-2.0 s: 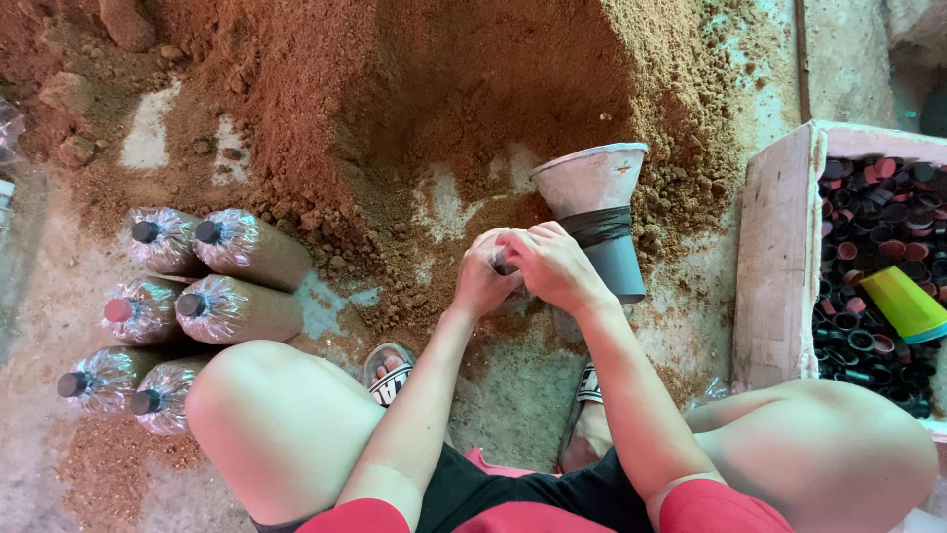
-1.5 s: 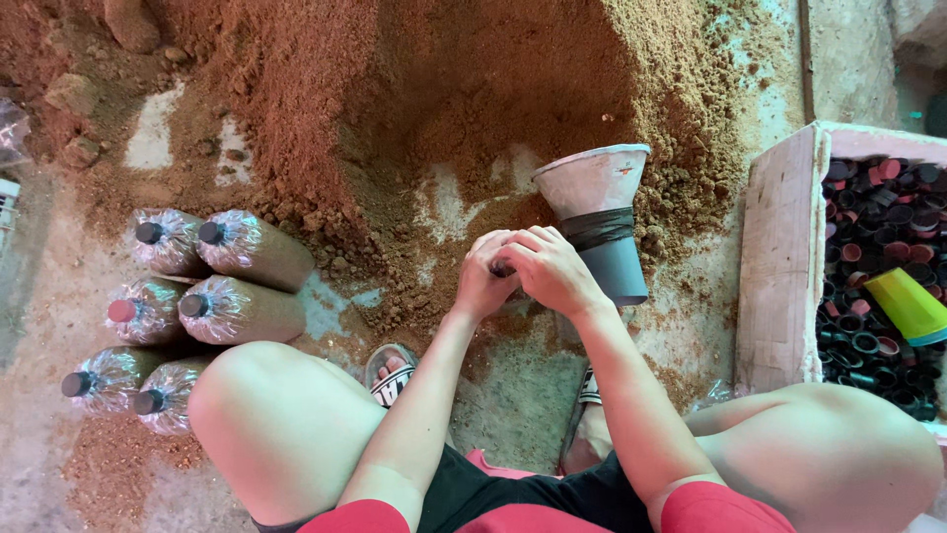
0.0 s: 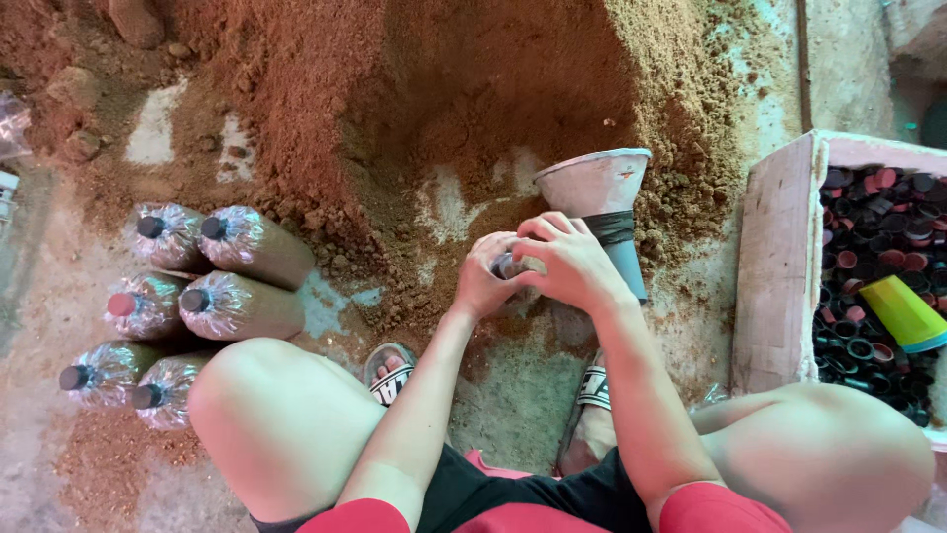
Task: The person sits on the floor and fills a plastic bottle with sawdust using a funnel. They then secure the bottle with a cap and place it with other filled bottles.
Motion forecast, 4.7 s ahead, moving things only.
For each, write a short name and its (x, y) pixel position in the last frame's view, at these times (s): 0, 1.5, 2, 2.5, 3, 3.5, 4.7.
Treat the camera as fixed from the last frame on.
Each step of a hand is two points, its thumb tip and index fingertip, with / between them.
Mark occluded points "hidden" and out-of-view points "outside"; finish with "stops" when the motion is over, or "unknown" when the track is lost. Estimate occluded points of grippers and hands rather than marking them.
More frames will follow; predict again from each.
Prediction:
clear plastic bag of sawdust: (507, 269) (520, 282) (520, 279) (516, 284) (522, 274) (525, 277) (526, 285)
left hand: (537, 277)/(525, 242) (533, 278)/(543, 253) (536, 264)/(537, 262) (525, 256)/(524, 268) (533, 255)/(523, 256) (531, 259)/(521, 255) (531, 276)/(526, 265)
right hand: (518, 281)/(521, 258) (523, 269)/(523, 272) (531, 252)/(531, 247) (530, 242)/(502, 238) (513, 226)/(515, 245) (515, 228)/(496, 232) (523, 241)/(515, 262)

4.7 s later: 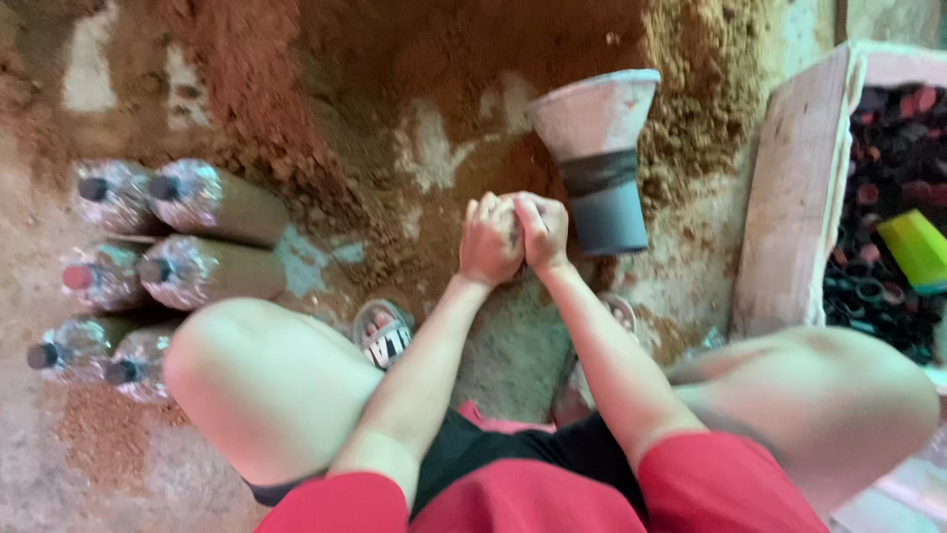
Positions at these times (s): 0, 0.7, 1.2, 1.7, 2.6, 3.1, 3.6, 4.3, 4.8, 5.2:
left hand: (523, 228)/(516, 216) (522, 211)/(515, 197) (532, 209)/(520, 225) (526, 268)/(444, 189) (536, 290)/(496, 186) (543, 271)/(505, 188) (548, 263)/(513, 197) (540, 252)/(518, 207) (533, 250)/(535, 212) (529, 242)/(545, 219)
right hand: (510, 193)/(503, 216) (517, 176)/(512, 201) (532, 165)/(498, 171) (548, 220)/(523, 182) (565, 233)/(522, 196) (516, 231)/(493, 185) (510, 219)/(515, 218) (513, 255)/(497, 224) (514, 238)/(521, 243) (530, 231)/(516, 244)

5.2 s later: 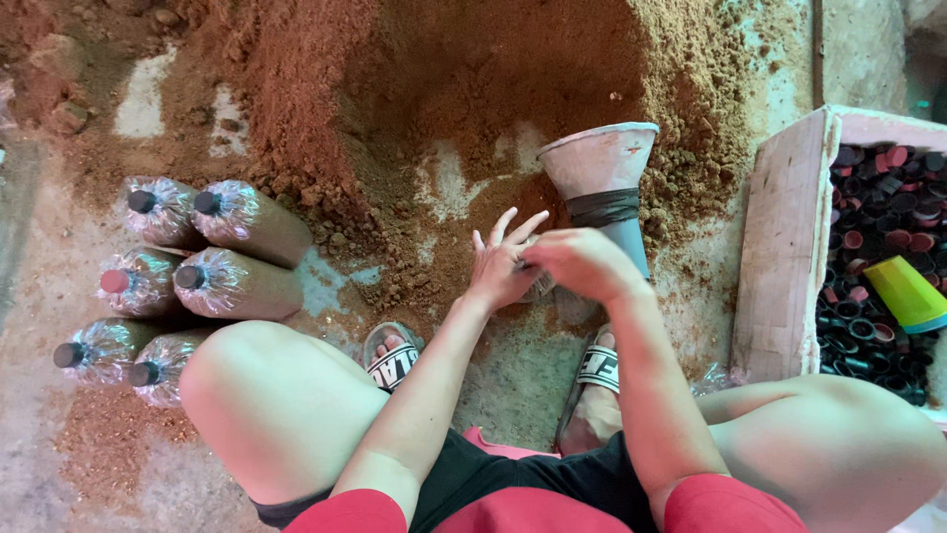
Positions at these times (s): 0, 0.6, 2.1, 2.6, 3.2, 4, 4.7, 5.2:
clear plastic bag of sawdust: (531, 278) (527, 270) (539, 279) (541, 282) (592, 288) (575, 284) (571, 286) (572, 294)
black plastic neck ring: hidden hidden hidden hidden hidden (834, 293) (598, 259) (578, 263)
left hand: (539, 267)/(554, 246) (537, 255)/(538, 252) (543, 259)/(544, 259) (554, 258)/(547, 265) (595, 260)/(587, 280) (593, 265)/(588, 265) (588, 258)/(581, 279) (582, 265)/(577, 277)
right hand: (541, 254)/(528, 266) (532, 229)/(516, 234) (545, 235)/(531, 238) (550, 232)/(539, 234) (854, 324)/(843, 322) (849, 294)/(834, 300) (592, 279)/(589, 245) (574, 283)/(576, 255)

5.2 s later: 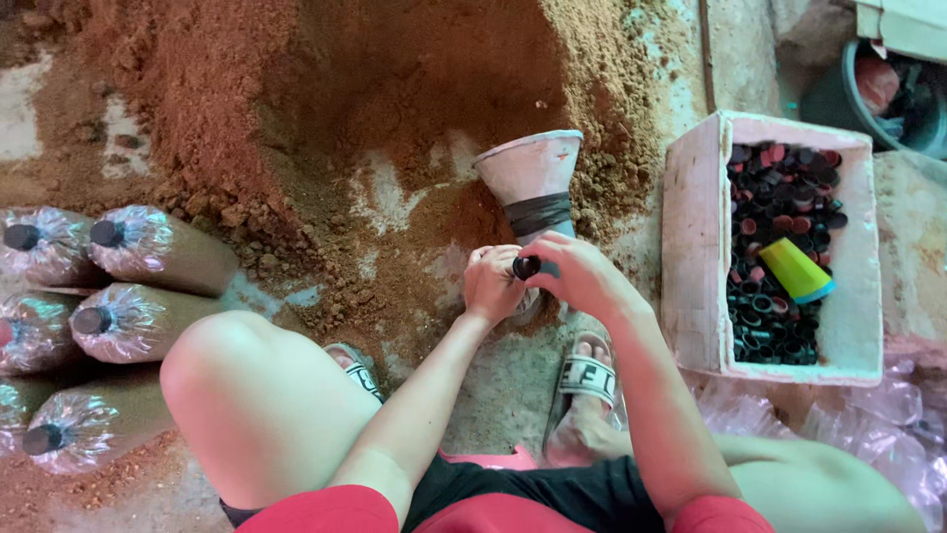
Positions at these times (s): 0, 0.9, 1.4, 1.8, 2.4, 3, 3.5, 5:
left hand: (530, 267)/(525, 279) (530, 277)/(532, 255) (534, 273)/(536, 263) (523, 279)/(533, 265) (524, 272)/(528, 261) (529, 277)/(529, 253) (536, 280)/(539, 257) (522, 283)/(513, 264)
right hand: (525, 286)/(524, 259) (525, 268)/(520, 259) (525, 267)/(521, 265) (517, 284)/(514, 261) (519, 270)/(517, 241) (515, 276)/(520, 258) (534, 271)/(527, 272) (515, 261)/(526, 262)

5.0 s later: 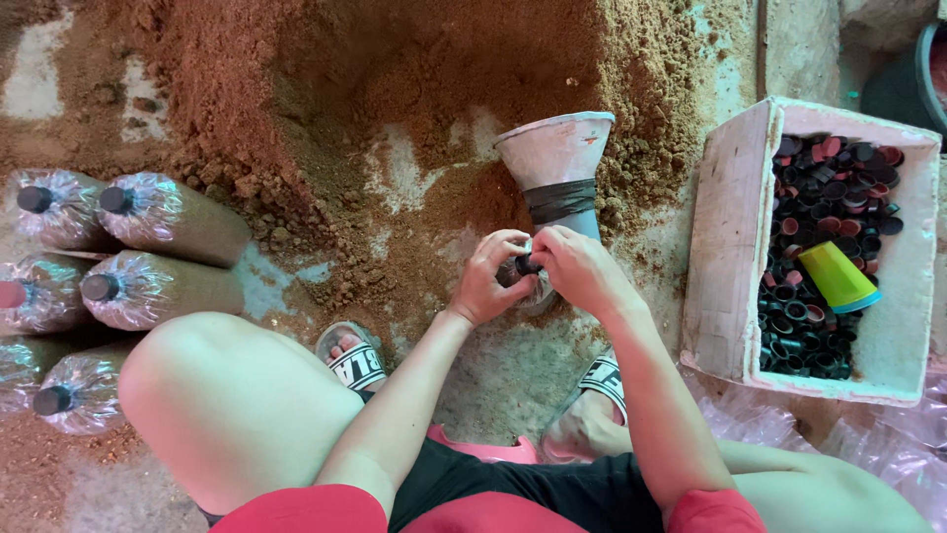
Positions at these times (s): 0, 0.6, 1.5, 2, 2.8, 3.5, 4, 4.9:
right hand: (531, 253)/(542, 254) (537, 256)/(540, 252) (528, 260)/(537, 256) (525, 264)/(535, 268) (536, 250)/(543, 264) (504, 280)/(541, 251) (507, 252)/(536, 271) (556, 226)/(563, 236)

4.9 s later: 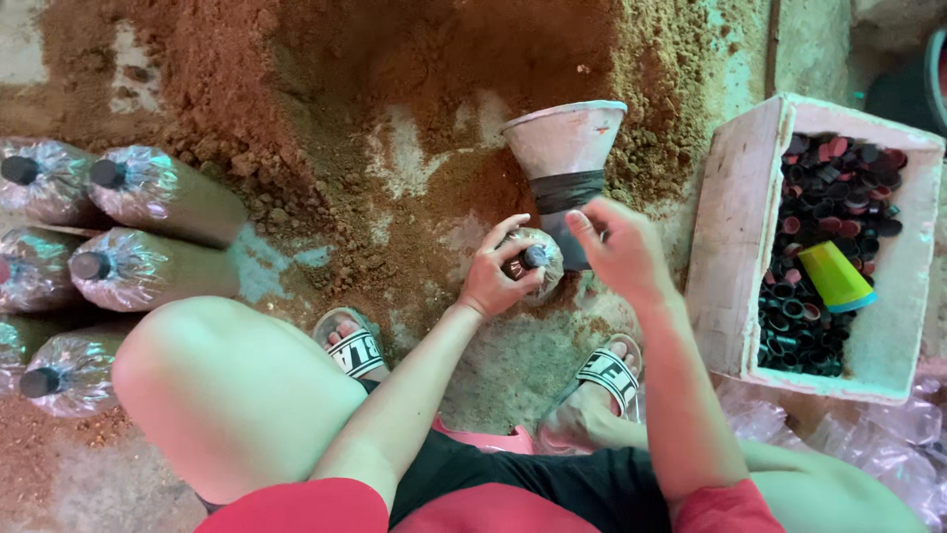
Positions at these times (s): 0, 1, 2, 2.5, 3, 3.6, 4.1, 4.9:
left hand: (543, 272)/(542, 242) (540, 273)/(537, 244) (542, 250)/(536, 242) (533, 257)/(523, 256) (515, 241)/(517, 244) (518, 238)/(519, 244) (534, 252)/(531, 256) (548, 276)/(542, 248)
right hand: (567, 217)/(573, 227) (549, 244)/(549, 241) (542, 257)/(553, 255) (543, 262)/(547, 264) (541, 253)/(549, 245) (546, 236)/(544, 246) (538, 273)/(551, 253) (530, 252)/(551, 267)

